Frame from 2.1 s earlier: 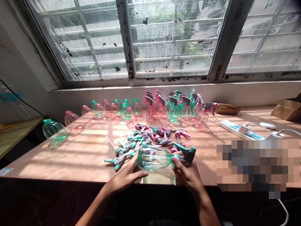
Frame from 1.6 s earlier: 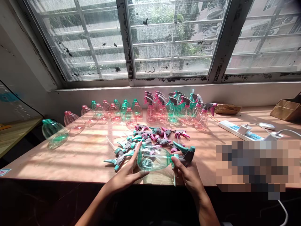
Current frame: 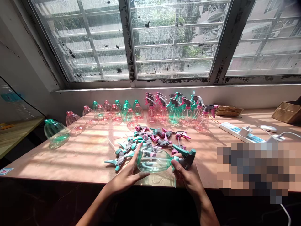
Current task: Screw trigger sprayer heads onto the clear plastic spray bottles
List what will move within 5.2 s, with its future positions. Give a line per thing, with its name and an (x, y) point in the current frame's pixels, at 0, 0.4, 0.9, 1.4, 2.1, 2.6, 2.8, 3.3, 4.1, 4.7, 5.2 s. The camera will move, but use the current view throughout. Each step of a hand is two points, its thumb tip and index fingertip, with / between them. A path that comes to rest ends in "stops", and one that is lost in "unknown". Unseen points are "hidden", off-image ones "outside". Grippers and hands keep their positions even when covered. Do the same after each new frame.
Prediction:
left hand: (148, 171)/(140, 143) (148, 172)/(142, 145) (149, 173)/(142, 145) (148, 174)/(143, 146) (147, 172)/(145, 147) (149, 175)/(145, 146) (149, 174)/(147, 147) (148, 173)/(146, 146) (149, 173)/(141, 144) stops
right hand: (172, 160)/(172, 160) (171, 161)/(171, 162) (171, 161)/(171, 162) (171, 161)/(171, 160) (170, 163)/(170, 165) (171, 161)/(171, 164) (170, 163)/(171, 166) (170, 162)/(171, 167) (171, 162)/(170, 163) stops

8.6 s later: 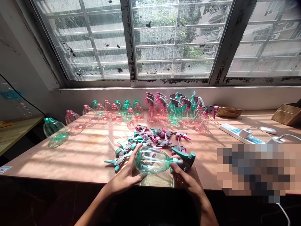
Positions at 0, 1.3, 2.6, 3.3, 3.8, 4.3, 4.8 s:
right hand: (170, 163)/(170, 166) (170, 164)/(170, 166) (170, 164)/(173, 171) (170, 164)/(172, 170) (171, 163)/(169, 164) (170, 163)/(170, 170) (171, 163)/(169, 165)

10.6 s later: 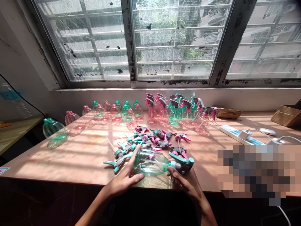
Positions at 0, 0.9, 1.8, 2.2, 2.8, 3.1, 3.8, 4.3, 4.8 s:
right hand: (170, 167)/(170, 171) (171, 166)/(168, 168) (170, 164)/(171, 174) (171, 165)/(171, 169) (172, 163)/(171, 166) (170, 164)/(171, 170) (171, 164)/(170, 164) (171, 165)/(169, 165) (170, 165)/(171, 168)

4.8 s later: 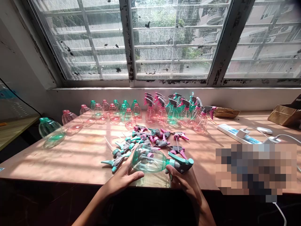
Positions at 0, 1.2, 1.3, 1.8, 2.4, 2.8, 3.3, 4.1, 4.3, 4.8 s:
right hand: (168, 164)/(169, 167) (170, 162)/(168, 160) (170, 162)/(168, 159) (170, 163)/(169, 162) (172, 161)/(171, 162) (171, 161)/(171, 163) (171, 162)/(171, 164) (171, 163)/(170, 166) stops

